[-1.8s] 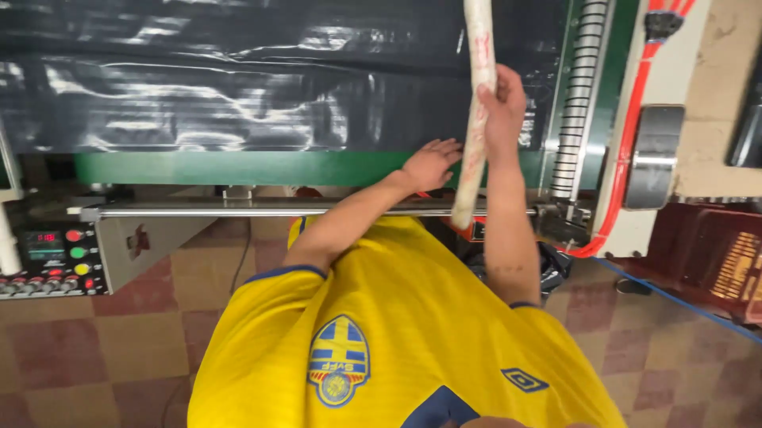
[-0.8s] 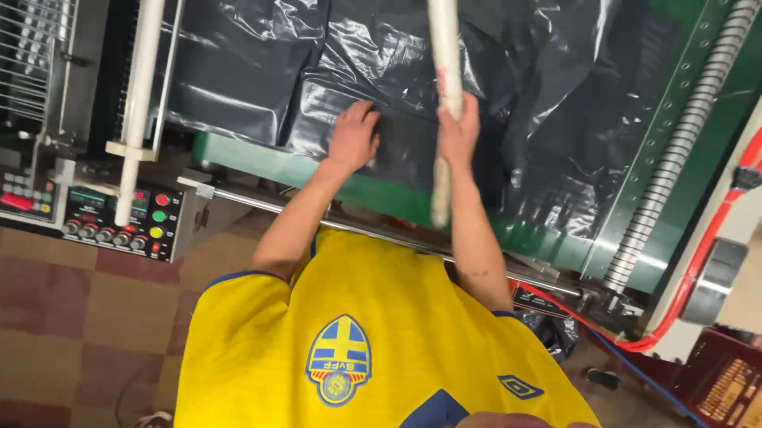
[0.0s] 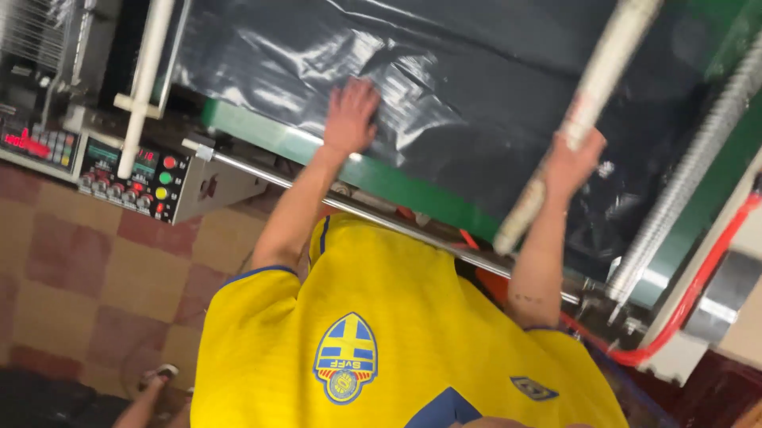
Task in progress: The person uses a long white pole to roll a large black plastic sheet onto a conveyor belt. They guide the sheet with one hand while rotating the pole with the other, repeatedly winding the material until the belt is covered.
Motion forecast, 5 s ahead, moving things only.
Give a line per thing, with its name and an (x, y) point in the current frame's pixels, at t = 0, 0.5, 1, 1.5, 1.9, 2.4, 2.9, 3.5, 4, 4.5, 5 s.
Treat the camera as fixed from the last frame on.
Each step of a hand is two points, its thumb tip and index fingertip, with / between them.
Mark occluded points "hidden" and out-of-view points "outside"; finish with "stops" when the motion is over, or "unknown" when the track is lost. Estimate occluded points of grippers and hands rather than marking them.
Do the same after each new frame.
long white pole: (580, 119) (455, 115) (540, 137) (590, 169) (454, 119) (451, 98) (599, 175) (445, 36) (432, 99) (627, 178) (462, 102)
large black plastic sheet: (417, 95) (404, 97) (444, 110) (451, 109) (429, 105) (419, 86) (434, 99) (457, 91) (413, 85) (424, 95) (423, 95)
left hand: (372, 130)/(374, 93) (380, 185)/(381, 177) (409, 193)/(412, 180) (435, 196)/(444, 174) (396, 185)/(402, 177) (327, 158)/(330, 154) (397, 184)/(409, 150) (346, 152)/(348, 146) (349, 154)/(352, 150) (407, 189)/(408, 166) (365, 167)/(366, 150)
right hand: (560, 135)/(579, 129) (445, 117)/(472, 91) (531, 130)/(547, 126) (591, 153)/(612, 147) (455, 97)/(471, 72) (445, 93)/(458, 84) (594, 166)/(615, 167) (427, 95)/(450, 78) (430, 105)/(440, 95) (610, 176)/(634, 177) (451, 105)/(477, 89)

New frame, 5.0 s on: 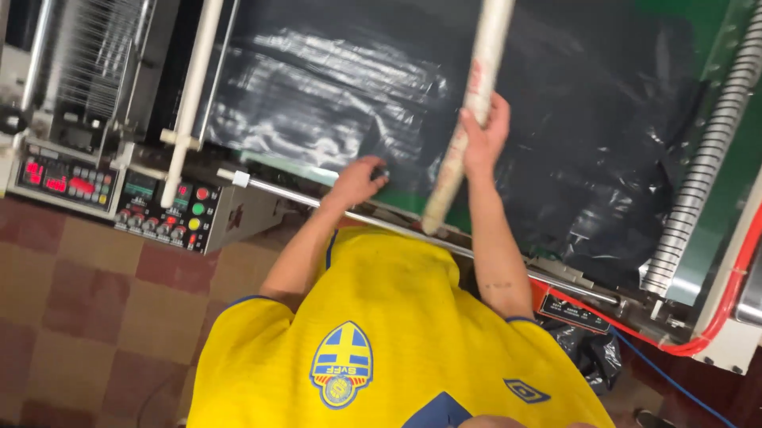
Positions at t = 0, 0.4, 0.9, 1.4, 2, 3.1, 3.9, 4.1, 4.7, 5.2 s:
long white pole: (475, 107) (337, 98) (602, 147) (598, 130) (347, 93) (543, 78) (464, 90) (580, 142) (581, 160) (380, 106)
large black plastic sheet: (435, 107) (440, 107) (457, 101) (461, 100) (467, 118) (392, 95) (408, 69) (459, 96) (461, 118) (457, 128)
left hand: (384, 178)/(383, 163) (311, 167)/(310, 158) (398, 169)/(399, 162) (429, 177)/(431, 158) (304, 170)/(304, 161) (390, 177)/(387, 156) (365, 141)/(363, 136) (407, 159)/(406, 155) (432, 194)/(434, 179) (311, 189)/(315, 180)
right hand: (465, 111)/(488, 94) (333, 85)/(344, 77) (579, 162)/(598, 164) (573, 142)/(595, 141) (347, 85)/(357, 73) (517, 119)/(527, 113) (459, 117)/(473, 98) (563, 150)/(586, 144) (567, 156)/(597, 153) (376, 92)/(391, 78)

